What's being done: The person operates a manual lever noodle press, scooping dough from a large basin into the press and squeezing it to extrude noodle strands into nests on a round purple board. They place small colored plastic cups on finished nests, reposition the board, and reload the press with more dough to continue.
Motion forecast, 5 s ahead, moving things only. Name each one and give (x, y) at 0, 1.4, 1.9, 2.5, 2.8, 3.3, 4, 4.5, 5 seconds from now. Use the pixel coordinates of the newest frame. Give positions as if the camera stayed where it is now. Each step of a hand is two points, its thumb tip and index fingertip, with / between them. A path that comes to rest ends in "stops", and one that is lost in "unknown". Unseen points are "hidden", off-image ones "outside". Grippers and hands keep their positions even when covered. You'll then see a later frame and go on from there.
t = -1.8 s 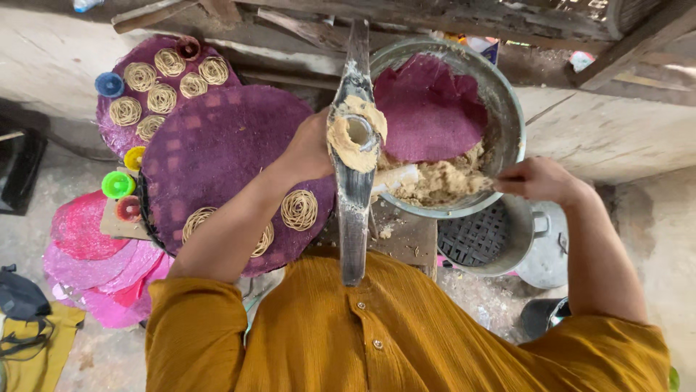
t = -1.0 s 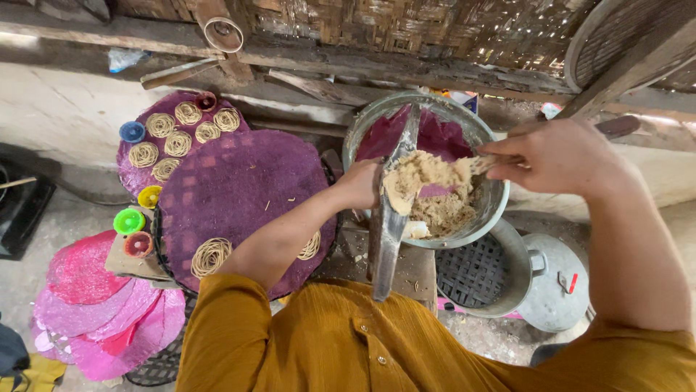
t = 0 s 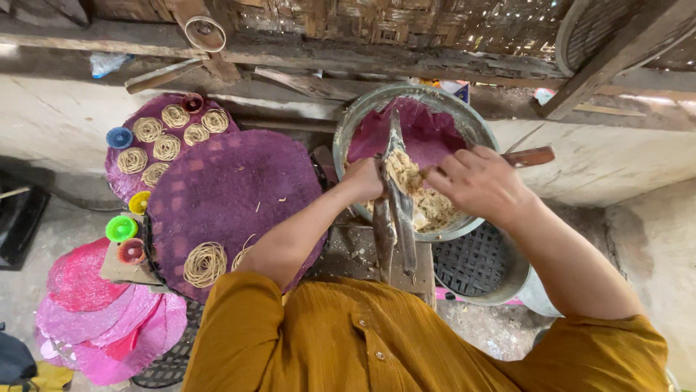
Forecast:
dark press handle with metal dough cylinder: (399, 180) (401, 164) (390, 152) (325, 114) (324, 111) (314, 105) (235, 139) (232, 206) (288, 181)
wooden press handle with white plunger: (383, 226) (395, 215) (403, 222) (390, 195) (389, 202) (378, 142) (347, 213) (334, 167) (306, 140)
wooden dough spatula: (484, 166) (455, 200) (464, 200) (484, 192) (462, 193) (469, 223) (471, 201) stops
left hand: (387, 183)/(383, 176) (392, 171)/(389, 160) (389, 173)/(383, 158) (348, 145)/(352, 123) (347, 141)/(351, 123) (338, 115)/(335, 98) (281, 166)/(275, 144) (253, 221)/(248, 170) (286, 201)/(285, 182)
right hand: (448, 174)/(440, 170) (449, 202)/(462, 199) (458, 199)/(464, 194) (479, 194)/(487, 188) (451, 196)/(460, 190) (466, 228)/(473, 219) (413, 217)/(320, 211) (358, 179)/(320, 166) (328, 210)/(318, 142)

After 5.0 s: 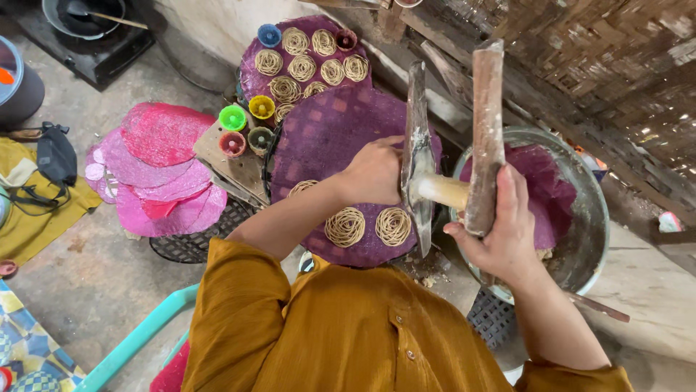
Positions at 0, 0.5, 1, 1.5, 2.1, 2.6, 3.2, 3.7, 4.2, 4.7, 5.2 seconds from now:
dark press handle with metal dough cylinder: (418, 174) (433, 166) (443, 178) (446, 169) (428, 176) (440, 194) (396, 171) (381, 177) (370, 179) (394, 173) (348, 153)
wooden press handle with white plunger: (485, 158) (471, 162) (474, 167) (477, 164) (456, 177) (468, 192) (417, 162) (407, 167) (393, 173) (418, 167) (367, 143)
left hand: (405, 190)/(413, 173) (423, 181)/(447, 137) (390, 41)/(438, 31) (390, 37)/(438, 29) (372, 41)/(420, 28) (404, 68)/(452, 66) (326, 41)/(371, 31) (298, 43)/(344, 27) (279, 59)/(327, 43) (314, 54)/(357, 40) (254, 37)/(298, 21)
right hand: (450, 227)/(508, 172) (493, 226)/(448, 201) (506, 204)/(472, 211) (514, 216)/(493, 222) (494, 235)/(482, 237) (504, 242)/(492, 238) (460, 199)/(442, 218) (458, 208)/(450, 221) (440, 214)/(429, 206) (471, 210)/(456, 213) (418, 169)/(416, 189)

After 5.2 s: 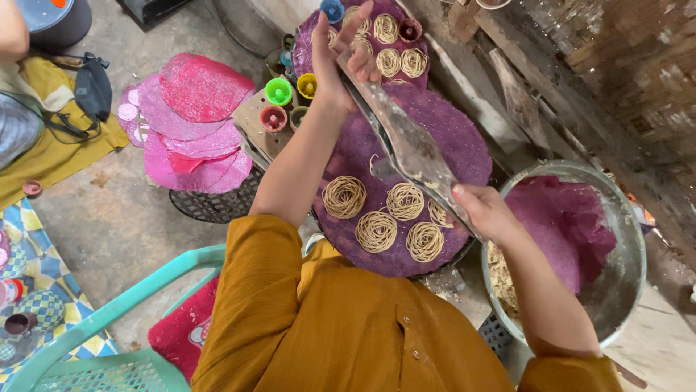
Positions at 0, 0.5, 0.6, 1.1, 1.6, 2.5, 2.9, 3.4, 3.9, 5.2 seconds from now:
dark press handle with metal dough cylinder: (391, 156) (394, 160) (400, 162) (373, 151) (394, 139) (450, 160) (572, 261) (571, 333) (555, 272) (487, 223)
wooden press handle with white plunger: (413, 150) (419, 158) (426, 156) (395, 145) (413, 131) (476, 153) (640, 269) (598, 362) (623, 339) (493, 271)
wooden dough spatula: (629, 375) (629, 375) (629, 375) (629, 375) (629, 375) (629, 375) (629, 375) hidden hidden (552, 340)
left hand: (323, 15)/(372, 7) (307, 13)/(362, 9) (316, 17)/(372, 11) (291, 3)/(339, 7) (369, 106)/(370, 123) (427, 178)/(446, 130) (540, 260)/(539, 256) (547, 316)/(550, 310) (562, 297)/(575, 284) (491, 242)/(509, 209)
right hand: (459, 187)/(450, 206) (466, 201)/(458, 196) (470, 202)/(467, 195) (435, 189)/(436, 176) (443, 183)/(429, 187) (491, 222)/(469, 221) (614, 270)/(673, 250) (628, 359)/(643, 365) outside (510, 310)/(511, 306)

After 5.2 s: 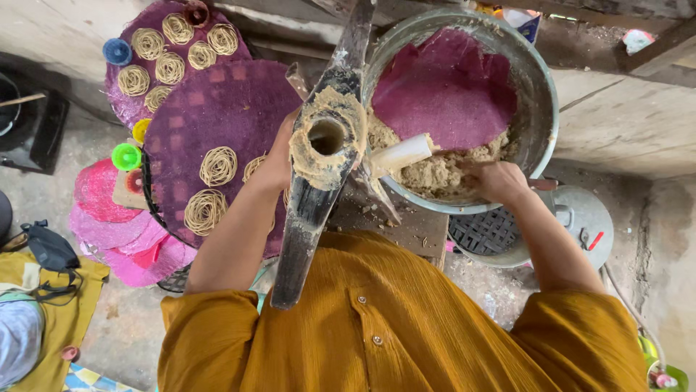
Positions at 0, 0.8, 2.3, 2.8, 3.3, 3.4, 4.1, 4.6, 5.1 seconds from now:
dark press handle with metal dough cylinder: (326, 138) (414, 151) (419, 119) (415, 116) (430, 118) (430, 119) (446, 138) (437, 124) (410, 95)
wooden press handle with white plunger: (364, 174) (389, 158) (396, 160) (390, 161) (408, 159) (412, 161) (417, 174) (414, 185) (403, 166)
wooden dough spatula: (511, 182) (592, 114) (586, 135) (559, 148) (494, 182) (513, 180) (496, 175) (497, 170) (509, 200)
left hand: (339, 152)/(339, 111) (405, 146)/(406, 129) (411, 121)/(403, 105) (403, 117)/(400, 101) (412, 119)/(416, 99) (415, 122)/(417, 104) (415, 129)/(430, 109) (423, 126)/(418, 117) (412, 106)/(413, 91)
right hand: (465, 181)/(468, 177) (521, 133)/(530, 113) (539, 136)/(553, 123) (515, 140)/(529, 128) (490, 174)/(493, 169) (504, 172)/(510, 167) (485, 162)/(498, 159) (489, 163)/(495, 160) (490, 180)/(499, 175)

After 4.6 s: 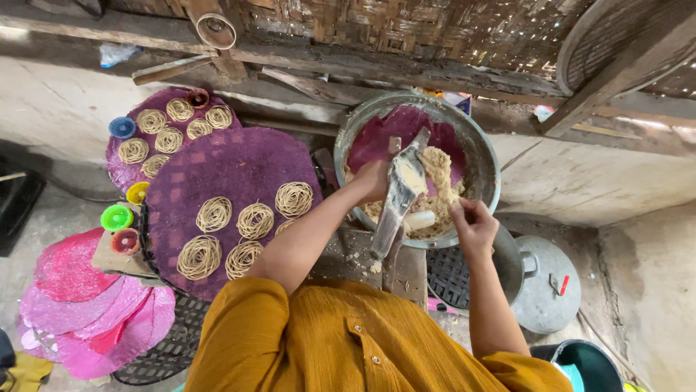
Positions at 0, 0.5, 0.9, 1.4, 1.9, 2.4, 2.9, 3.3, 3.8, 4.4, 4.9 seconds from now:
dark press handle with metal dough cylinder: (406, 180) (380, 156) (362, 140) (363, 187) (273, 144) (203, 175) (227, 185) (248, 196) (263, 190) (268, 164) (168, 202)
wooden press handle with white plunger: (391, 234) (381, 216) (404, 220) (446, 171) (296, 112) (231, 137) (236, 153) (260, 171) (289, 172) (290, 147) (146, 192)
wooden dough spatula: (459, 209) (475, 234) (482, 239) stops
left hand: (393, 182)/(389, 175) (383, 164)/(382, 154) (393, 154)/(396, 122) (363, 193)/(362, 166) (269, 167)/(257, 146) (100, 170)/(106, 102) (77, 112)/(116, 72) (101, 133)/(142, 93) (255, 177)/(270, 175) (240, 191)/(218, 172) (184, 208)/(180, 193)
right hand: (453, 209)/(458, 207) (456, 225)/(463, 220) (446, 211)/(375, 216) (437, 214)/(441, 179) (300, 207)/(316, 127) (273, 207)/(240, 190) (294, 179)/(289, 178) (327, 201)/(322, 198) (334, 222)/(315, 200) (322, 211)/(310, 196) (221, 212)/(208, 188)

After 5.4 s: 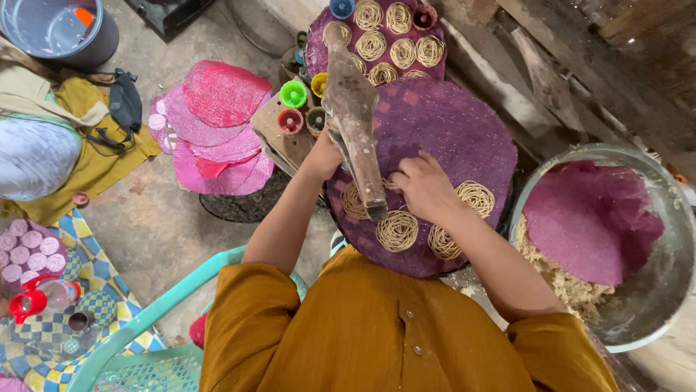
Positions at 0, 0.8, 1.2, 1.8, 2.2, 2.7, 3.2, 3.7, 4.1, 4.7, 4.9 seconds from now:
dark press handle with metal dough cylinder: (335, 128) (373, 140) (422, 130) (371, 127) (373, 122) (420, 121) (480, 165) (440, 148) (440, 139) (420, 154) (426, 164)
wooden press handle with white plunger: (350, 103) (399, 122) (463, 115) (403, 97) (406, 95) (462, 107) (545, 158) (473, 135) (480, 127) (451, 149) (458, 163)
coiled noodle nest: (394, 182) (551, 286) hidden hidden hidden hidden hidden hidden hidden hidden hidden
left hand: (363, 144)/(363, 124) (395, 159)/(399, 133) (441, 148)/(440, 122) (396, 132)/(390, 108) (398, 132)/(393, 106) (437, 135)/(431, 111) (447, 80)/(507, 43) outside outside outside (344, 24)/outside
right hand: (405, 187)/(394, 173) (538, 285)/(552, 263) (466, 152)/(457, 145) (401, 138)/(399, 132) (443, 180)/(442, 178) (562, 282)/(571, 272) (570, 235)/(491, 210) (510, 172)/(479, 192) (520, 180)/(501, 200) (495, 197)/(486, 212) (495, 206)/(488, 218)

